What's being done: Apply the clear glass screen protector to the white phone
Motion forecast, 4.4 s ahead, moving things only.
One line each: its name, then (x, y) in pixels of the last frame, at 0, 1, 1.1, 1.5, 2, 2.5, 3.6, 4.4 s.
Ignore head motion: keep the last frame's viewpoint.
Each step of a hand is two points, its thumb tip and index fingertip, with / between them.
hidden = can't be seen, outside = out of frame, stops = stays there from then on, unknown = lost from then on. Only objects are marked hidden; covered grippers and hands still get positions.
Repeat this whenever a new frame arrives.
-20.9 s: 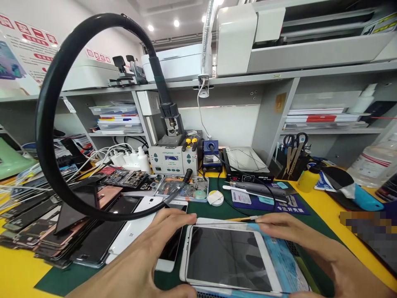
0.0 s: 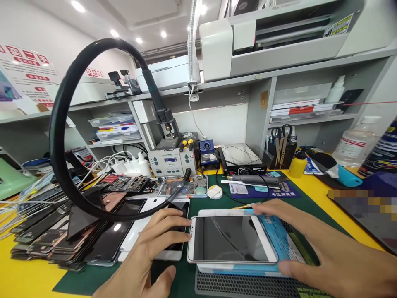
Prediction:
left hand: (165, 267)/(191, 244) (173, 252)/(196, 238) (174, 254)/(197, 239) (178, 256)/(201, 239) (182, 260)/(208, 234) (183, 262)/(214, 233) (199, 260)/(227, 229) (212, 255)/(237, 228)
right hand: (281, 262)/(256, 211) (283, 255)/(255, 217) (283, 257)/(255, 217) (276, 248)/(257, 217) (278, 250)/(258, 216) (278, 248)/(257, 216) (284, 254)/(258, 214) (286, 271)/(255, 219)

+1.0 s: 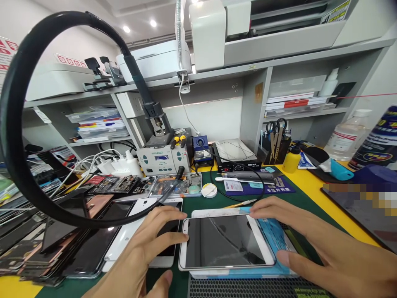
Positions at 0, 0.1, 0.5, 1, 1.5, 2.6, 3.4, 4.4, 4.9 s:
left hand: (162, 261)/(189, 243) (163, 262)/(190, 243) (169, 264)/(194, 243) (172, 270)/(201, 238) (174, 271)/(207, 237) (191, 268)/(222, 231) (206, 262)/(232, 230) (225, 264)/(252, 229) (237, 273)/(259, 234)
right hand: (280, 257)/(251, 217) (280, 259)/(251, 217) (274, 251)/(253, 217) (276, 252)/(254, 216) (275, 251)/(253, 216) (281, 254)/(254, 213) (284, 274)/(251, 219) stops

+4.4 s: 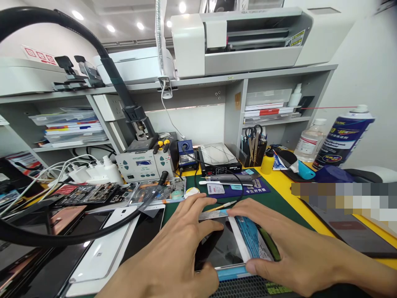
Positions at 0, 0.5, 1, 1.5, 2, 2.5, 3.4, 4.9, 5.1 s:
left hand: (201, 269)/(228, 230) (212, 276)/(235, 234) (224, 276)/(241, 227) (226, 275)/(241, 223) (146, 252)/(182, 229) (189, 261)/(215, 224) (153, 235)/(172, 209) (167, 257)/(188, 239) (170, 261)/(192, 241)

